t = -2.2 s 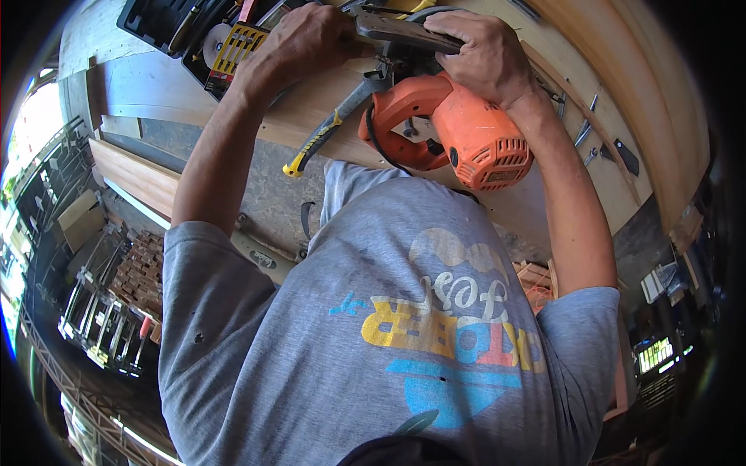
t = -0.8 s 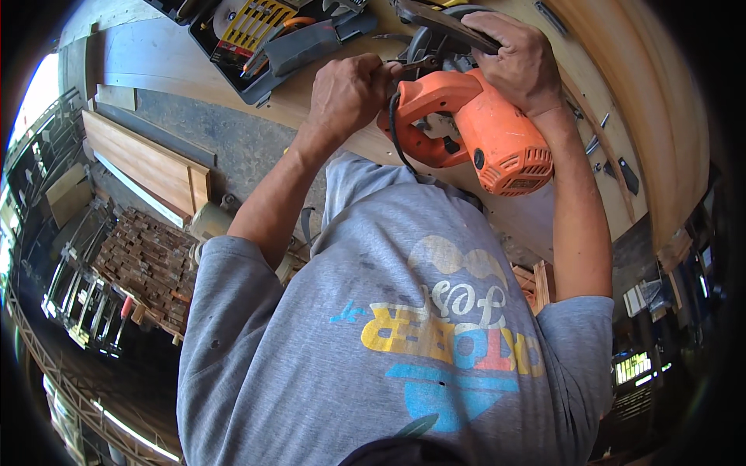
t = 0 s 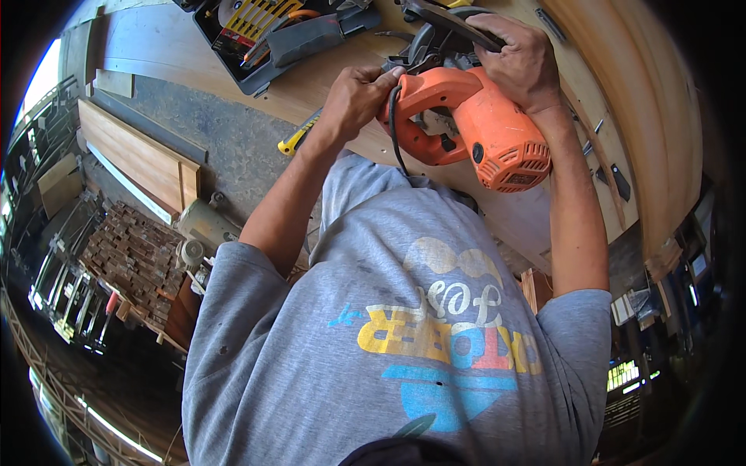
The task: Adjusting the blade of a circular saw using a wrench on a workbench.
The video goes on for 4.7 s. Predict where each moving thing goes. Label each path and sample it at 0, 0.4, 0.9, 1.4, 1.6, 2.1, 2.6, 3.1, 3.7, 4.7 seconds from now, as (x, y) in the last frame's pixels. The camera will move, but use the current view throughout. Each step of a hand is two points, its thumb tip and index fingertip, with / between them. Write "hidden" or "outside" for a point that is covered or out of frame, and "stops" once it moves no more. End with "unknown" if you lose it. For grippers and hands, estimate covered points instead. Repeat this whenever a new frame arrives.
silver open-end wrench: (399, 72) (384, 59) (387, 39) (395, 38) (395, 28) (397, 20) (397, 26) (404, 23) stops
left hand: (395, 67)/(389, 90) (373, 56)/(353, 68) (369, 39)/(366, 39) (379, 30)/(382, 27) (376, 19)/(383, 16) (374, 8)/(379, 4) (385, 3)/(387, 3) outside/(381, 3) outside/(382, 2) (376, 9)/(371, 13)
right hand: (480, 42)/(471, 22) (479, 43)/(471, 21) (476, 43)/(469, 22) (480, 49)/(473, 28) (483, 44)/(471, 21) (484, 46)/(474, 29) (478, 54)/(476, 45) (481, 53)/(477, 42) (481, 53)/(480, 45) (480, 51)/(474, 35)

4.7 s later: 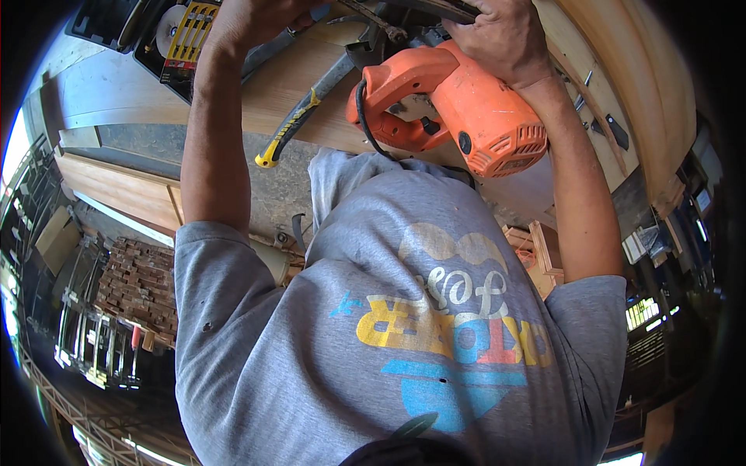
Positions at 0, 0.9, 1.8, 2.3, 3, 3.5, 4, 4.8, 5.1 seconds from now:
orange circular saw: (448, 77) (448, 79) (447, 76) (449, 79) (444, 79) (434, 83) (443, 79) (440, 80) (436, 82)
silver open-end wrench: (361, 10) (361, 14) (349, 17) (367, 26) (356, 45) (358, 48) (360, 52) (361, 40) (362, 43)
left hand: outside/(320, 1) (324, 0)/outside (325, 13)/(313, 7) (350, 18)/(344, 6) (338, 42)/(327, 39) (337, 46)/(328, 49) (344, 55)/(320, 70) (340, 29)/(336, 22) (341, 31)/(338, 24)
right hand: (451, 21)/(441, 5) (445, 20)/(445, 10) (447, 18)/(447, 8) (445, 16)/(443, 6) (436, 21)/(424, 10) (432, 20)/(413, 7) (440, 21)/(422, 7) (434, 19)/(434, 15) (431, 19)/(427, 13)

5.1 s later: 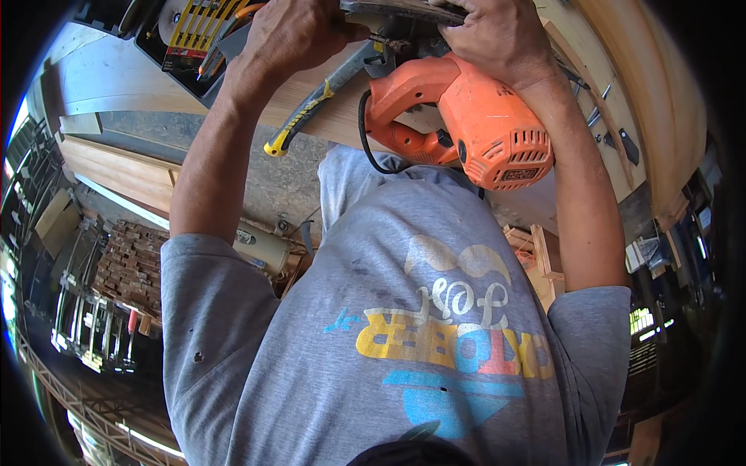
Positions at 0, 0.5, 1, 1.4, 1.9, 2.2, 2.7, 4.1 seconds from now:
orange circular saw: (455, 86) (453, 91) (455, 88) (455, 87) (455, 84) (455, 89) (455, 82) (519, 168)
silver open-end wrench: (378, 38) (375, 45) (378, 44) (377, 44) (379, 55) (369, 63) (339, 25) (464, 123)
left hand: (356, 24)/(353, 16) (354, 30)/(347, 25) (355, 34)/(345, 32) (354, 36)/(343, 37) (365, 65)/(350, 78) (354, 82)/(333, 103) (324, 53)/(321, 58) (455, 149)/(455, 167)
right hand: (454, 19)/(450, 13) (453, 23)/(444, 10) (452, 23)/(461, 22) (447, 22)/(475, 37) (457, 15)/(474, 21) (459, 26)/(456, 21) (464, 15)/(458, 12) (566, 189)/(584, 180)

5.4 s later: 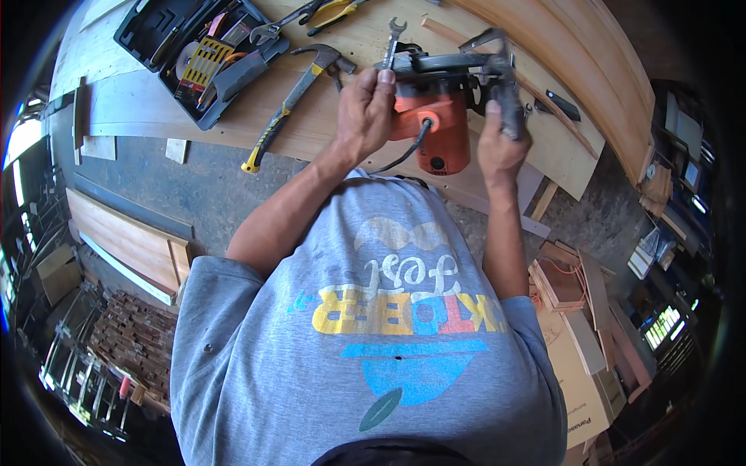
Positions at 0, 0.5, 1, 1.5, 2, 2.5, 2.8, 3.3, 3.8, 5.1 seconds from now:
orange circular saw: (438, 98) (437, 121) (422, 125) (421, 134) (422, 144) (411, 141) (410, 140) (411, 122) (402, 108) (407, 102)
silver open-end wrench: (390, 52) (379, 83) (361, 77) (351, 77) (345, 85) (336, 90) (337, 89) (326, 73) (309, 64) (325, 42)
left hand: (390, 78)/(391, 100) (370, 105)/(372, 126) (354, 100)/(355, 122) (347, 99)/(350, 121) (339, 104)/(350, 120) (337, 102)/(338, 119) (335, 101)/(341, 119) (328, 90)/(333, 105) (313, 79)/(319, 93) (313, 57)/(305, 63)
right hand: (496, 106)/(501, 95) (502, 154)/(505, 144) (478, 179)/(490, 158) (457, 196)/(494, 167) (474, 201)/(492, 175) (516, 119)/(512, 110) (492, 100)/(489, 97) (487, 73)/(477, 68) (483, 52)/(478, 35) (490, 52)/(479, 60)

